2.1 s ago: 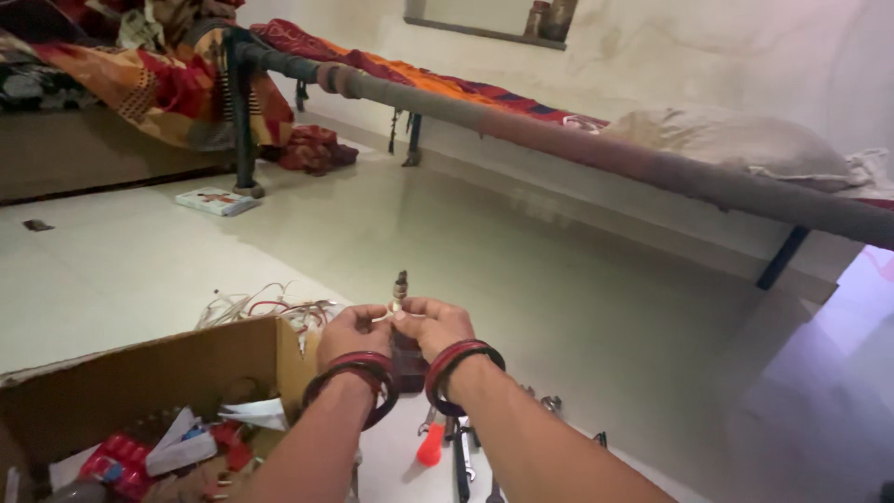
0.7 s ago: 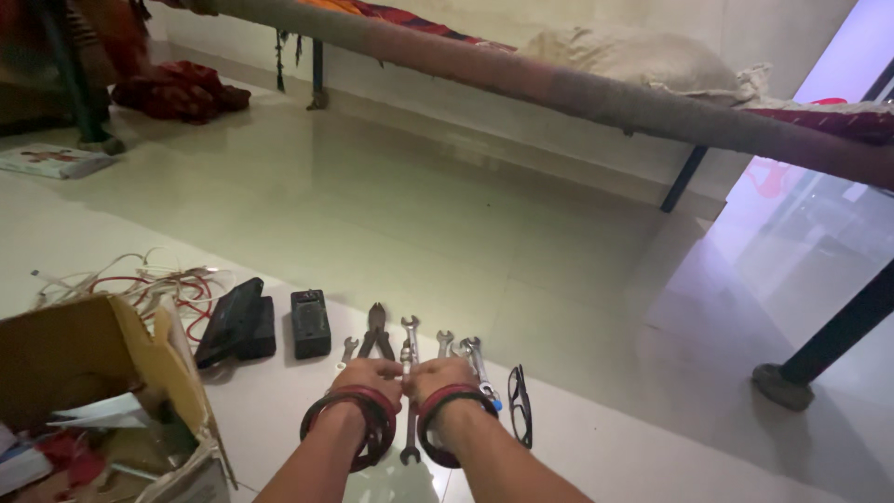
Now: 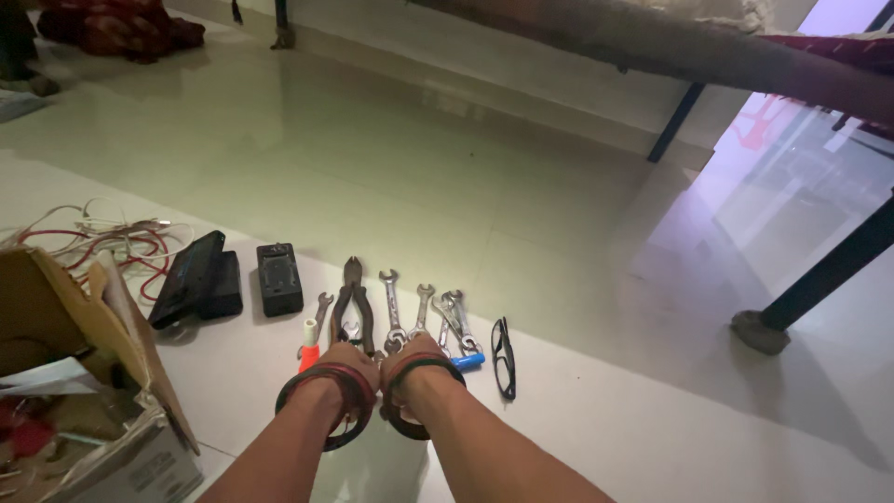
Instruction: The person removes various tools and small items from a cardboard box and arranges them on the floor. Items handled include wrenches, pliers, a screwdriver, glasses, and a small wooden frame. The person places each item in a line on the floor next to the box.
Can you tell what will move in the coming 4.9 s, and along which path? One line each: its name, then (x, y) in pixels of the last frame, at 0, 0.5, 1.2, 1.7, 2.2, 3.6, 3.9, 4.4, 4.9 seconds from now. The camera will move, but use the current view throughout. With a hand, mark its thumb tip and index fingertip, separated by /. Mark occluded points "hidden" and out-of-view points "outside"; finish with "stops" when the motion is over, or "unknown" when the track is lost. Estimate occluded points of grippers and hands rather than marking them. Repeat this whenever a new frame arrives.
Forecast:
cardboard box: (81, 377) (81, 377) (81, 377) (81, 377) outside outside outside outside outside
left hand: (378, 367)/(372, 381) (377, 386)/(363, 402) (207, 302)/(196, 283) outside outside outside outside outside outside
right hand: (382, 374)/(395, 377) (384, 388)/(406, 377) (201, 281)/(224, 271) outside outside outside outside outside outside

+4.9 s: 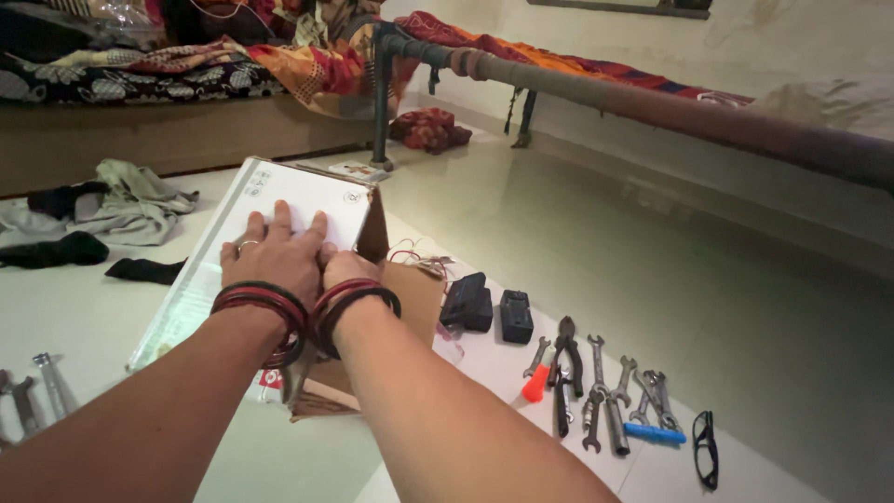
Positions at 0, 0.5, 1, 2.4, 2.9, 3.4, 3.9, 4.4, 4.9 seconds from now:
cardboard box: (279, 279) (297, 284) (329, 305) (317, 276) (312, 295) (312, 285) (313, 234) (309, 193) (252, 160)
left hand: (326, 259)/(324, 214) (350, 276)/(375, 236) (389, 307)/(383, 278) (332, 285)/(331, 232) (342, 329)/(347, 265) (345, 309)/(357, 256) (352, 255)/(372, 206) (349, 222)/(366, 163) (399, 220)/(306, 123)
right hand: (325, 241)/(327, 238) (364, 250)/(348, 259) (395, 264)/(384, 273) (380, 257)/(361, 242) (384, 285)/(367, 277) (390, 279)/(366, 270) (400, 237)/(376, 225) (401, 189)/(378, 183) (304, 109)/(297, 132)

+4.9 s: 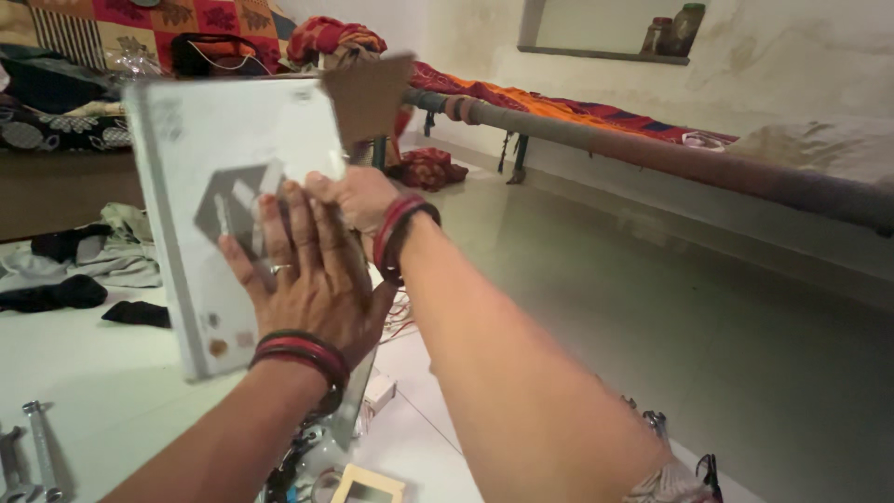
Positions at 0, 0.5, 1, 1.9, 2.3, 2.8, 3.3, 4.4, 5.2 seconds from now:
cardboard box: (258, 224) (269, 254) (322, 275) (448, 236) (674, 309) (799, 436) (796, 489) outside outside
left hand: (396, 280)/(310, 194) (352, 280)/(256, 234) (306, 307)/(307, 245) (438, 292)/(439, 280) (673, 352)/(677, 330) (798, 470)/(812, 426) (785, 488)/(798, 442) (428, 394)/(439, 397) (327, 488)/(314, 465)
right hand: (308, 174)/(301, 194) (283, 227)/(295, 202) (333, 293)/(324, 294) (466, 285)/(463, 280) (698, 358)/(692, 350) (811, 467)/(820, 462) (800, 472)/(814, 469) (459, 400)/(457, 386) (349, 479)/(352, 454)

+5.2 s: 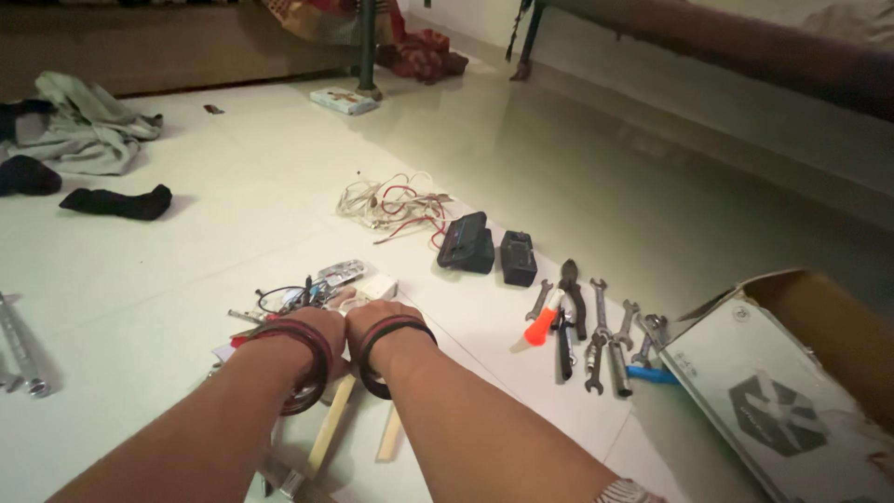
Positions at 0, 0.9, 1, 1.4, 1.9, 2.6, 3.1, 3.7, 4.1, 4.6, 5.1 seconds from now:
small wooden frame: (356, 416) (356, 416) (343, 431) (369, 326) (396, 234) (471, 207) (504, 219) (502, 251) (510, 263) (514, 262) (515, 274)
left hand: (344, 372)/(327, 351) (322, 388)/(314, 374) (326, 366)/(315, 361) (358, 332)/(346, 321) (373, 280)/(362, 282) (447, 258)/(442, 253) (477, 296)/(475, 284) (463, 306)/(459, 297) (477, 310)/(476, 305) (484, 305)/(480, 301) (487, 311)/(478, 300)
right hand: (367, 364)/(367, 341) (359, 393)/(366, 368) (359, 365)/(361, 353) (390, 299)/(391, 274) (412, 269)/(431, 220) (453, 279)/(462, 292) (482, 292)/(487, 298) (464, 305)/(470, 310) (479, 312)/(489, 318) (489, 309)/(496, 308) (482, 308)/(496, 296)

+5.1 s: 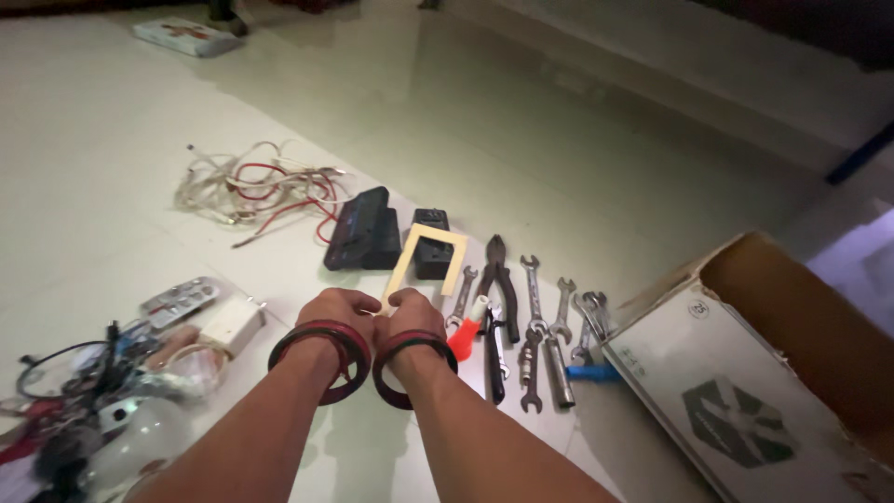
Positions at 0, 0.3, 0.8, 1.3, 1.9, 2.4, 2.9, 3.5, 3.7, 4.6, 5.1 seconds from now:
small wooden frame: (426, 260) (407, 270) stops
metal rod and flat file bundle: hidden hidden hidden hidden hidden hidden hidden hidden hidden (176, 345) (377, 326)
left hand: (382, 327)/(372, 310) (335, 339)/(337, 313) (208, 389)/(227, 372) (42, 493)/(38, 480) outside outside (23, 457)/(24, 466) (36, 387)/(56, 364) (55, 371)/(76, 338) (283, 316)/(285, 301) (358, 329)/(373, 316)
right hand: (377, 323)/(396, 301) (334, 332)/(338, 314) (202, 397)/(213, 376) outside/(110, 483) outside outside outside/(69, 461) (47, 327)/(96, 325) (64, 321)/(110, 328) (278, 299)/(308, 313) (368, 308)/(389, 326)

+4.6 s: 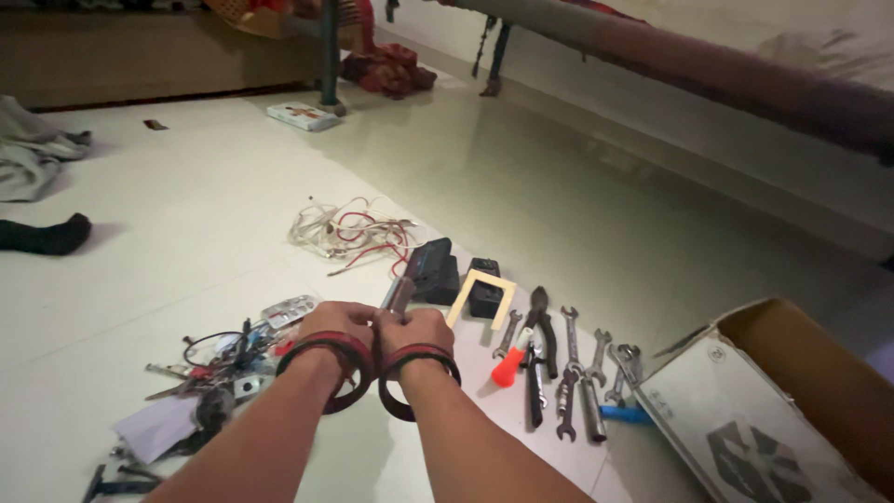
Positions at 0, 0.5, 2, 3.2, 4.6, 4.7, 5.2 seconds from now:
metal rod and flat file bundle: (395, 300) (476, 319) (569, 179) (388, 122) (799, 195) (822, 208) (877, 280)
left hand: (380, 330)/(380, 320) (429, 350)/(441, 342) (515, 195)/(534, 198) (362, 163)/(372, 179) (694, 232)/(699, 225) (708, 244)/(714, 235) (822, 240)/(804, 284)
right hand: (379, 315)/(396, 331) (440, 333)/(453, 351) (526, 182)/(526, 204) (418, 163)/(413, 173) (712, 202)/(726, 214) (739, 215)/(741, 228) (833, 264)/(805, 285)

